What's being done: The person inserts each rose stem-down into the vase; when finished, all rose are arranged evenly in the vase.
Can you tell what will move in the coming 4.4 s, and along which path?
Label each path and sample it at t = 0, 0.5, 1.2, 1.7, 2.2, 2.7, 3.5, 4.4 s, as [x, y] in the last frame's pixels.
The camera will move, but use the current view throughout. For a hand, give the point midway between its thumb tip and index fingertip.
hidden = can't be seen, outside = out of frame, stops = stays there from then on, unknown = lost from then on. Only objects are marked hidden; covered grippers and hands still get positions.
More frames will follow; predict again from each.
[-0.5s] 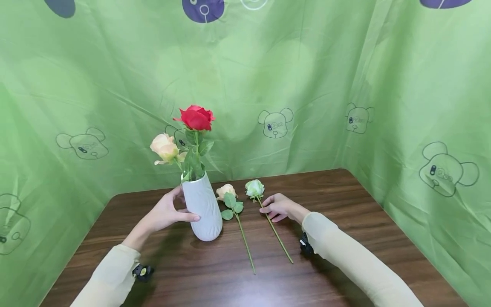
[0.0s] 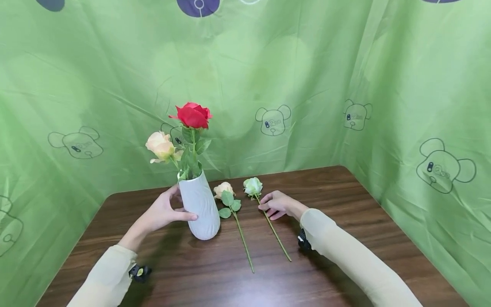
pale green rose: [253, 188] [255, 188] [256, 180] [262, 163] [277, 153] [294, 151] [309, 142] [312, 133]
right hand: [258, 207] [259, 207] [262, 202] [264, 188] [271, 183] [279, 180] [286, 173] [282, 158]

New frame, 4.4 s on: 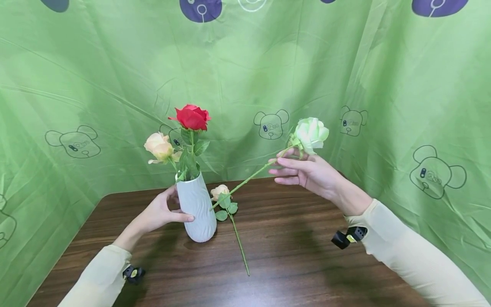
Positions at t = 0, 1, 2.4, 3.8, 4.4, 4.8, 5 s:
pale green rose: [309, 136] [305, 116] [280, 112] [169, 125] [172, 156] [185, 166] [193, 169]
right hand: [279, 161] [269, 141] [241, 135] [174, 155] [181, 163] [193, 159] [206, 154]

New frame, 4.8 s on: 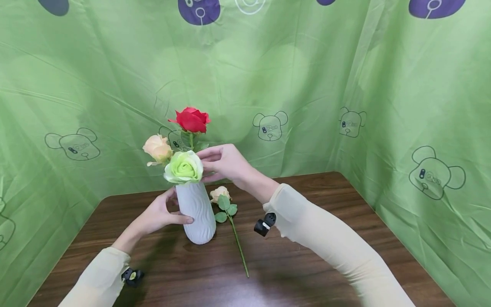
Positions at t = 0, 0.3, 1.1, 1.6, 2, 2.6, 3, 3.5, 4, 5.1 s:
peach rose with leaves: [220, 195] [220, 195] [220, 195] [220, 195] [220, 195] [220, 195] [220, 195] [221, 195] [223, 195] [236, 179]
right hand: [192, 161] [205, 156] [229, 198] [230, 215] [228, 222] [228, 223] [228, 224] [228, 225] [228, 225] [239, 206]

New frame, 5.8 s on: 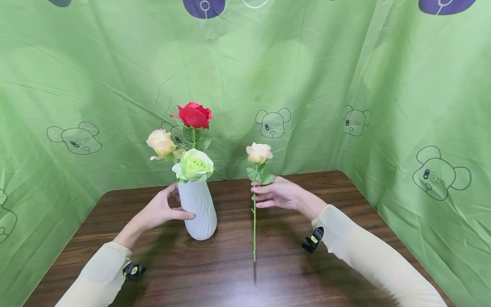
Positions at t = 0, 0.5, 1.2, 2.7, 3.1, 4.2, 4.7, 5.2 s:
peach rose with leaves: [259, 155] [282, 148] [302, 141] [318, 117] [308, 115] [293, 111] [271, 115] [256, 111]
right hand: [252, 190] [260, 180] [270, 169] [266, 133] [258, 133] [243, 132] [226, 139] [219, 140]

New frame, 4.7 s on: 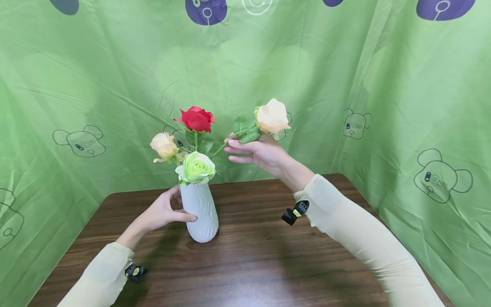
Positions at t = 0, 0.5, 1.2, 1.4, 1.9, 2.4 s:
peach rose with leaves: [272, 119] [257, 114] [233, 116] [229, 123] [223, 127] [223, 127]
right hand: [228, 141] [220, 143] [208, 149] [209, 153] [213, 169] [229, 167]

